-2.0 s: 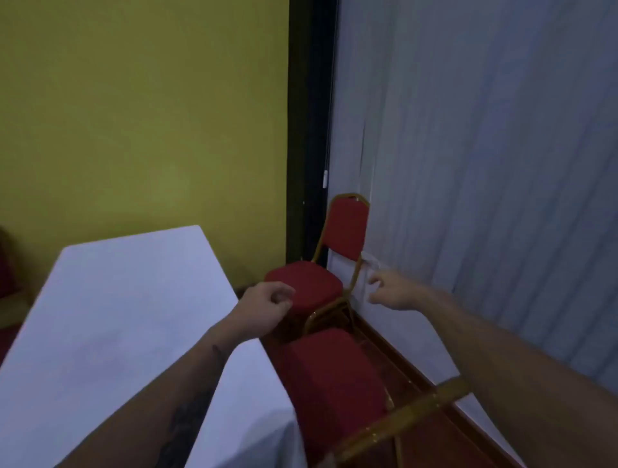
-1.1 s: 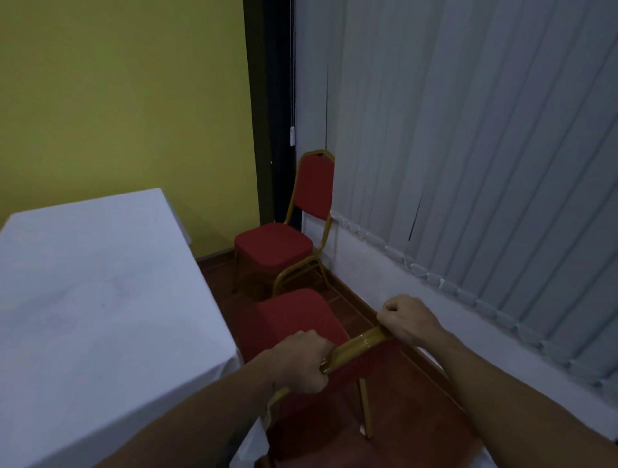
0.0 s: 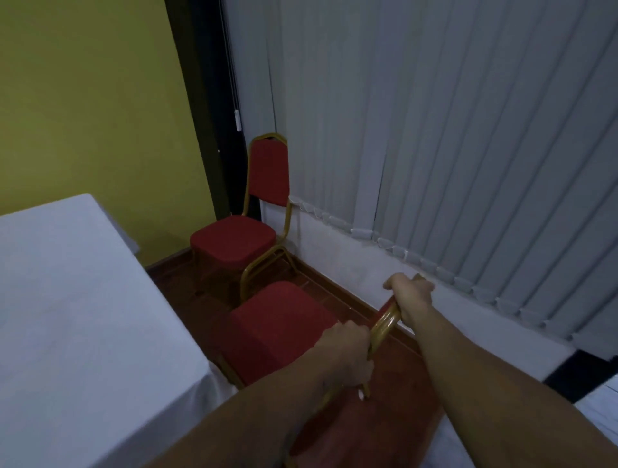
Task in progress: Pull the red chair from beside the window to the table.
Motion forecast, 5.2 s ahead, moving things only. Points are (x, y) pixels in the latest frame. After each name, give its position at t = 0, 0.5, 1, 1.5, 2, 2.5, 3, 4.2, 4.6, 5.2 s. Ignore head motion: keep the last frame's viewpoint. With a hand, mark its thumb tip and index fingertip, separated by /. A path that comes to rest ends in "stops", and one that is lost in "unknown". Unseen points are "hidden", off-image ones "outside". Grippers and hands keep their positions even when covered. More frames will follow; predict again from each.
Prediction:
red chair with gold frame: (299, 343) (300, 339) (307, 300) (305, 287) (307, 286) (317, 286) (309, 301) (260, 300) (240, 301) (217, 297)
left hand: (371, 357)/(362, 341) (377, 359)/(356, 347) (374, 292)/(357, 290) (375, 263)/(360, 263) (373, 261)/(356, 263) (379, 271)/(361, 260) (380, 271)/(359, 265) (327, 249)/(315, 258) (304, 240)/(293, 247) (275, 229)/(256, 235)
right hand: (390, 289)/(417, 285) (389, 286)/(392, 279) (368, 243)/(366, 239) (361, 225)/(360, 223) (356, 223)/(358, 225) (360, 223)/(356, 228) (344, 218)/(341, 220) (302, 219)/(296, 218) (277, 214)/(271, 216) (247, 206)/(240, 206)

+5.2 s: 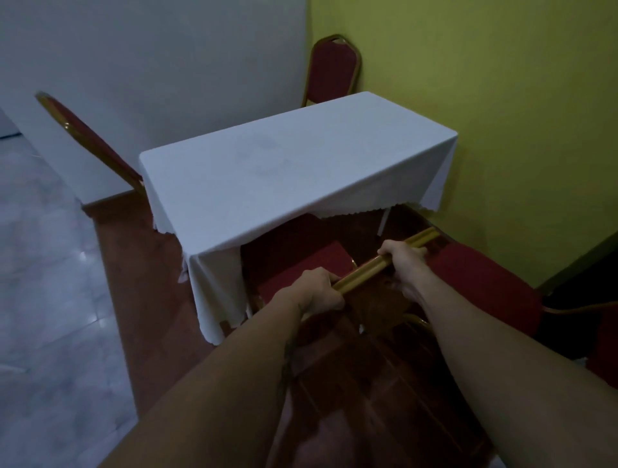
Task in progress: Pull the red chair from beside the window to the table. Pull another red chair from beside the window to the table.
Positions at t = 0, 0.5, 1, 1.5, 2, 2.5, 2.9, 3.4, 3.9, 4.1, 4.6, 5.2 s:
red chair with gold frame: (326, 275) (333, 274) (329, 265) (336, 263) (386, 234) stops
red chair with gold frame: (517, 299) (517, 299) (517, 299) (517, 299) (517, 299) (542, 332) (535, 335) (534, 335) (523, 332) (520, 326) (504, 301) (470, 268)
left hand: (342, 301)/(344, 280) (331, 282)/(333, 262) (321, 274)/(325, 256) (349, 233)/(346, 228) (535, 207)/(545, 207) outside outside outside outside outside outside (597, 283)/(577, 252)
right hand: (380, 252)/(398, 249) (368, 233)/(389, 232) (357, 224)/(381, 224) (383, 220)/(400, 221) (613, 248)/outside outside outside outside outside outside outside outside

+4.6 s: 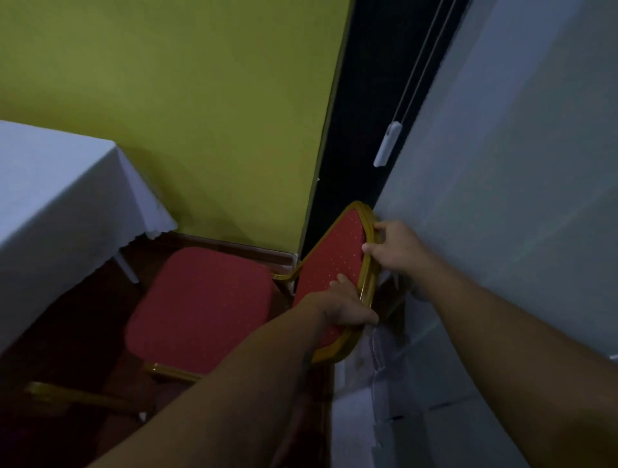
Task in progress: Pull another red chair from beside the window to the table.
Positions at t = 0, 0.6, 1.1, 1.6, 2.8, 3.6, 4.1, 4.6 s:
red chair with gold frame: (266, 304) (201, 295) (151, 292) (158, 285) (133, 284) (96, 260) (70, 255) (26, 284)
left hand: (382, 318)/(335, 274) (271, 325)/(256, 275) (182, 321)/(192, 283) (193, 312)/(194, 282) (173, 290)/(171, 272) (89, 287)/(88, 269) (64, 274)/(67, 257) outside
right hand: (359, 244)/(372, 222) (305, 253)/(292, 227) (244, 247)/(233, 239) (236, 228)/(227, 226) (203, 219)/(196, 216) (146, 203)/(137, 199) (122, 197)/(114, 192) (67, 249)/(50, 239)

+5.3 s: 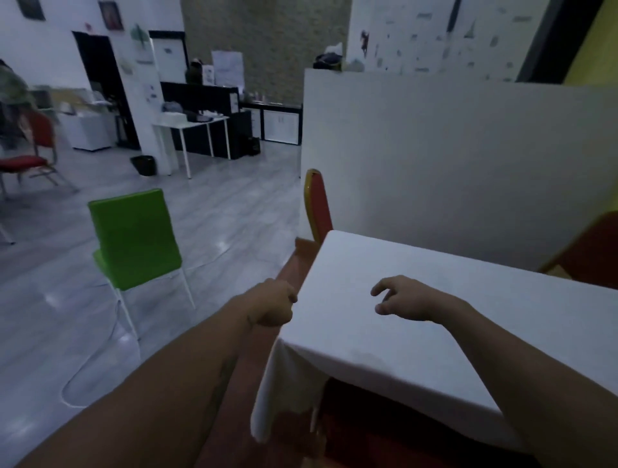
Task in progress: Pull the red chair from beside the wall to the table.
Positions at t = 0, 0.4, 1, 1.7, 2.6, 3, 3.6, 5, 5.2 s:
red chair with gold frame: (319, 212) (319, 212) (319, 212) (334, 212) (363, 205) (364, 206) (362, 200) (366, 198) (372, 198)
left hand: (282, 307)/(296, 299) (211, 218)/(229, 216) (254, 168)/(268, 171) (307, 178)/(319, 172) (352, 174)/(360, 172) (359, 177)/(357, 182) (363, 174)/(364, 180) (385, 177)/(389, 184) (395, 179)/(396, 181)
right hand: (377, 310)/(372, 297) (297, 241)/(298, 233) (307, 189)/(311, 186) (302, 185)/(312, 189) (345, 187)/(352, 191) (347, 190)/(352, 195) (345, 185)/(347, 185) (356, 178)/(356, 180) (365, 180)/(365, 181)

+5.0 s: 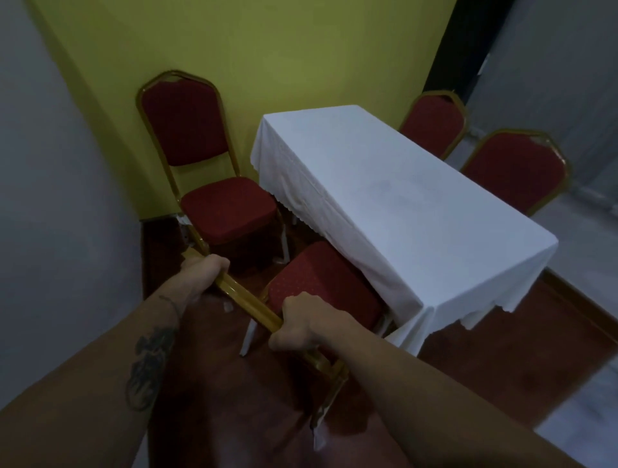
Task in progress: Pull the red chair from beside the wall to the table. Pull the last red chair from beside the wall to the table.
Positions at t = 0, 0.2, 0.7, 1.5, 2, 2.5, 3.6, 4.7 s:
red chair with gold frame: (299, 304) (300, 293) (299, 272) (300, 268) (299, 236) stops
red chair with gold frame: (212, 188) (212, 188) (212, 188) (212, 188) (212, 188) (212, 188) (209, 176) (199, 190)
left hand: (227, 271)/(222, 271) (227, 249)/(226, 248) (245, 212)/(238, 211) (238, 182)/(228, 188) (185, 123)/(189, 126) (149, 91)/(152, 95) (148, 99)/(148, 94) (137, 118)/(137, 115)
right hand: (268, 346)/(290, 331) (262, 318)/(282, 304) (260, 267)/(278, 262) (252, 219)/(271, 215) (220, 144)/(231, 140) (199, 102)/(208, 99) (157, 79)/(186, 86) (130, 91)/(167, 93)

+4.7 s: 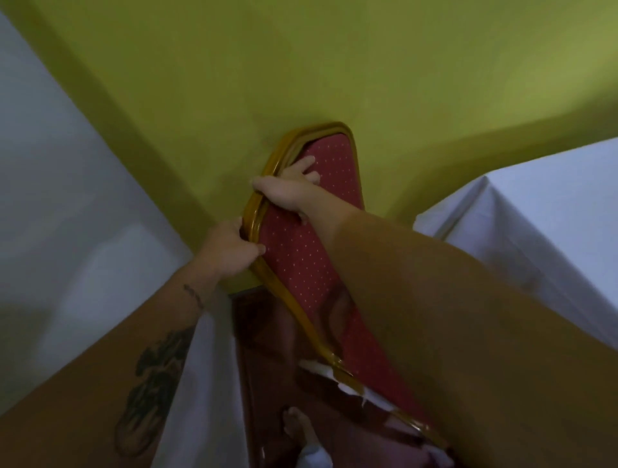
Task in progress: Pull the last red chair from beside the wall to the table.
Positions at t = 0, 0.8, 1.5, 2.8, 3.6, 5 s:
red chair with gold frame: (333, 299) (378, 293) (418, 320) (448, 350) (446, 338) (492, 366)
left hand: (262, 250)/(262, 243) (327, 161)/(314, 176) (361, 245)/(359, 244) (454, 338)/(446, 336) (475, 341)/(473, 327) outside/(562, 436)
right hand: (246, 181)/(313, 160) (246, 256)/(315, 211) (334, 366)/(379, 276) outside/(483, 394) outside/(483, 392) outside

